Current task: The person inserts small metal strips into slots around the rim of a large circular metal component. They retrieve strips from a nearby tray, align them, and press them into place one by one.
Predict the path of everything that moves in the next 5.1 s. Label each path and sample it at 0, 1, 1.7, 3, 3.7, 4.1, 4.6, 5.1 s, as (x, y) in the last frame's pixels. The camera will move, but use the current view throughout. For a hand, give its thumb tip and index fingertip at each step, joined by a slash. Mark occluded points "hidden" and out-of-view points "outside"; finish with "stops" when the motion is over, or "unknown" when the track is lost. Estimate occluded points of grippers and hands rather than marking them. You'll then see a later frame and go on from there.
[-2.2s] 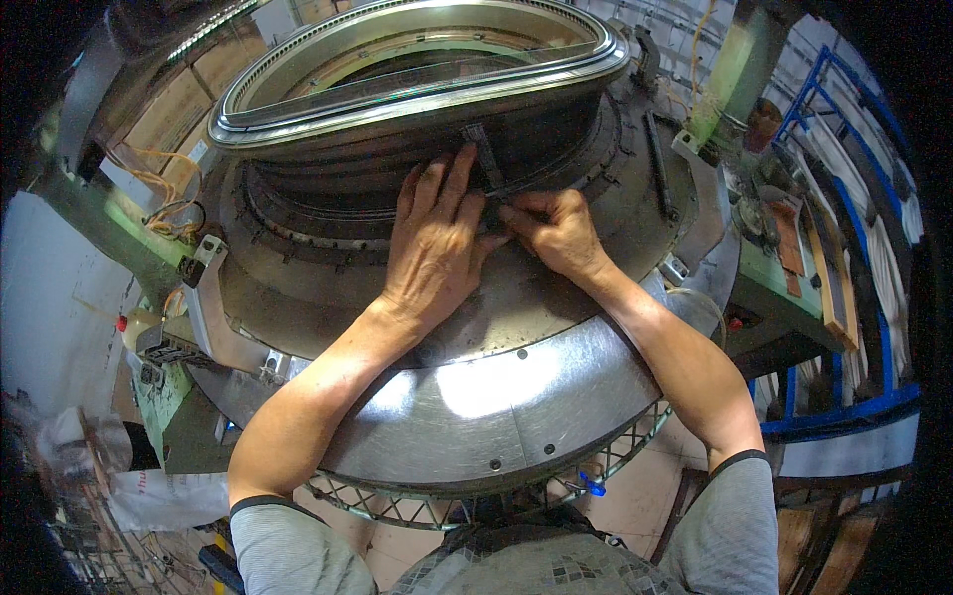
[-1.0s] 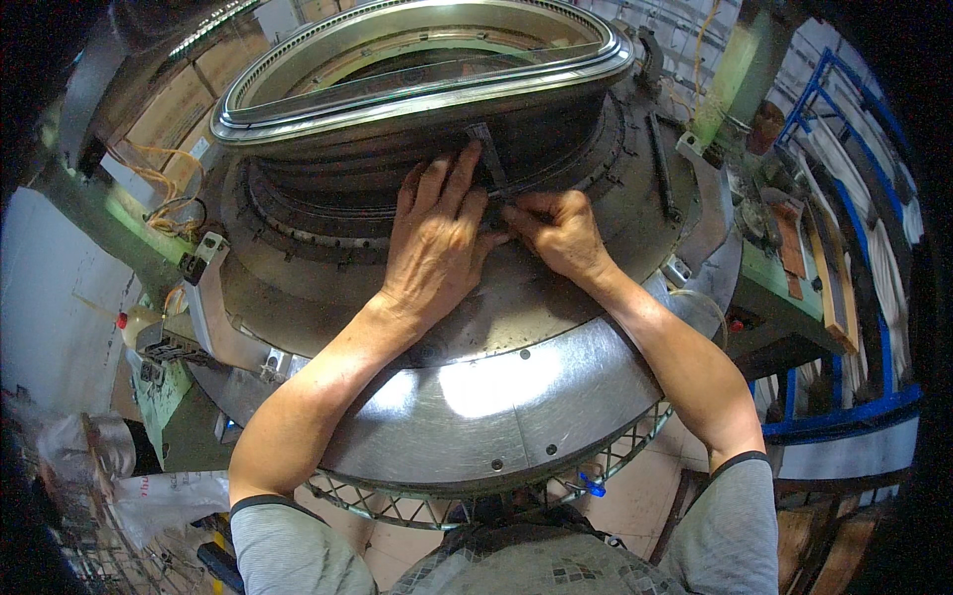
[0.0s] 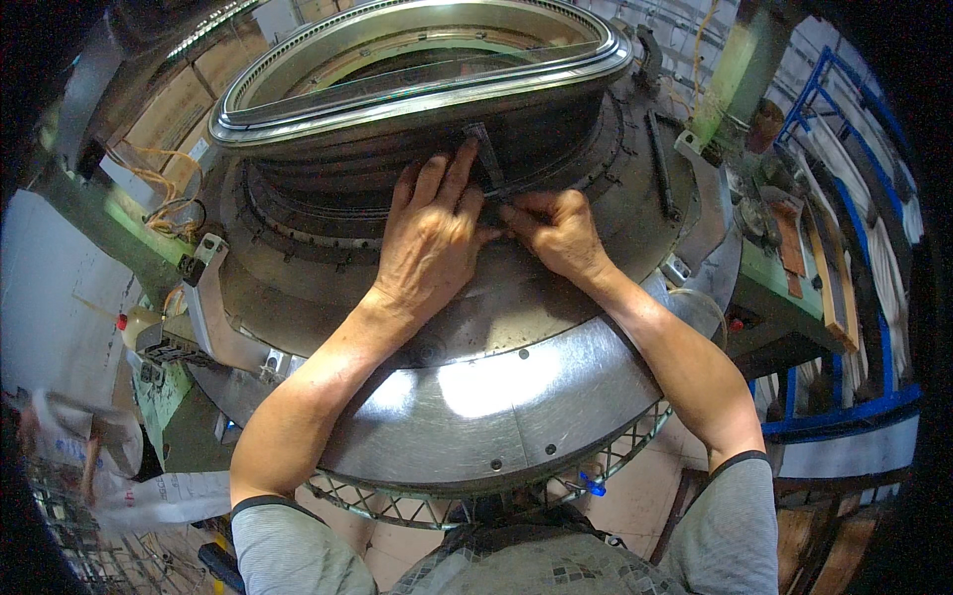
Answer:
bundle of thin metal strips: (487, 161) (487, 158) (457, 186) (458, 190) (471, 177) (485, 159) stops
left hand: (489, 232)/(470, 194) (485, 232)/(468, 197) (467, 201)/(438, 169) (460, 207)/(456, 187) (473, 198)/(465, 183) (474, 226)/(477, 185) stops
right hand: (507, 218)/(501, 212) (502, 211)/(500, 211) (484, 252)/(479, 255) (466, 227)/(456, 219) (486, 214)/(476, 217) (497, 193)/(489, 189) stops

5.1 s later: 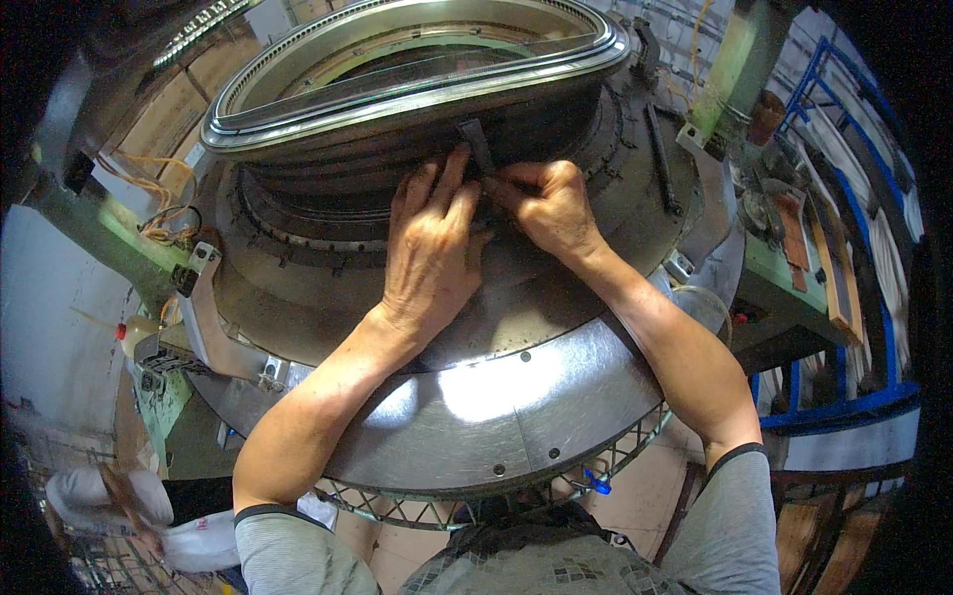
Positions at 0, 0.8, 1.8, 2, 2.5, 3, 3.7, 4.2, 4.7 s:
left hand: (474, 232)/(472, 178) (474, 240)/(480, 192) (463, 246)/(476, 202) (471, 244)/(476, 203) (473, 237)/(474, 207) (468, 237)/(472, 206) (439, 224)/(461, 181) (420, 217)/(475, 142) (454, 256)/(445, 232)
right hand: (493, 189)/(486, 183) (496, 186)/(490, 181) (500, 185)/(495, 178) (501, 184)/(497, 177) (502, 184)/(497, 181) (496, 178)/(499, 179) (499, 187)/(500, 185) (485, 202)/(494, 194) (506, 246)/(499, 239)

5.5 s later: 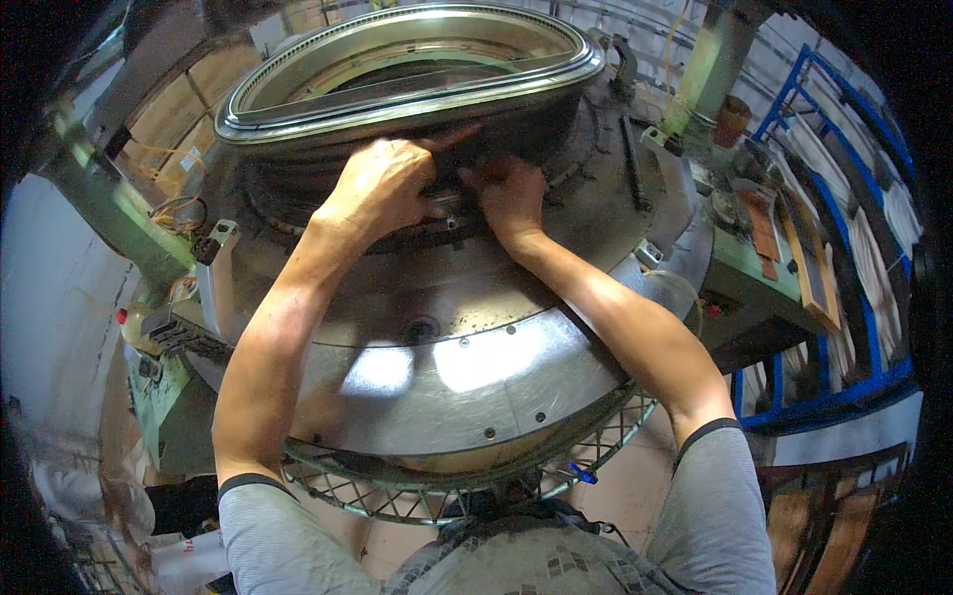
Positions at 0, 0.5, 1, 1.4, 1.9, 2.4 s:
left hand: (441, 213)/(413, 188) (434, 214)/(408, 189) (427, 205)/(427, 186) (434, 206)/(455, 164) (430, 205)/(436, 189) (440, 200)/(481, 181)
right hand: (460, 171)/(469, 176) (459, 167)/(495, 152) (461, 170)/(493, 161) (463, 153)/(453, 153) (458, 169)/(445, 165) (516, 138)/(507, 139)

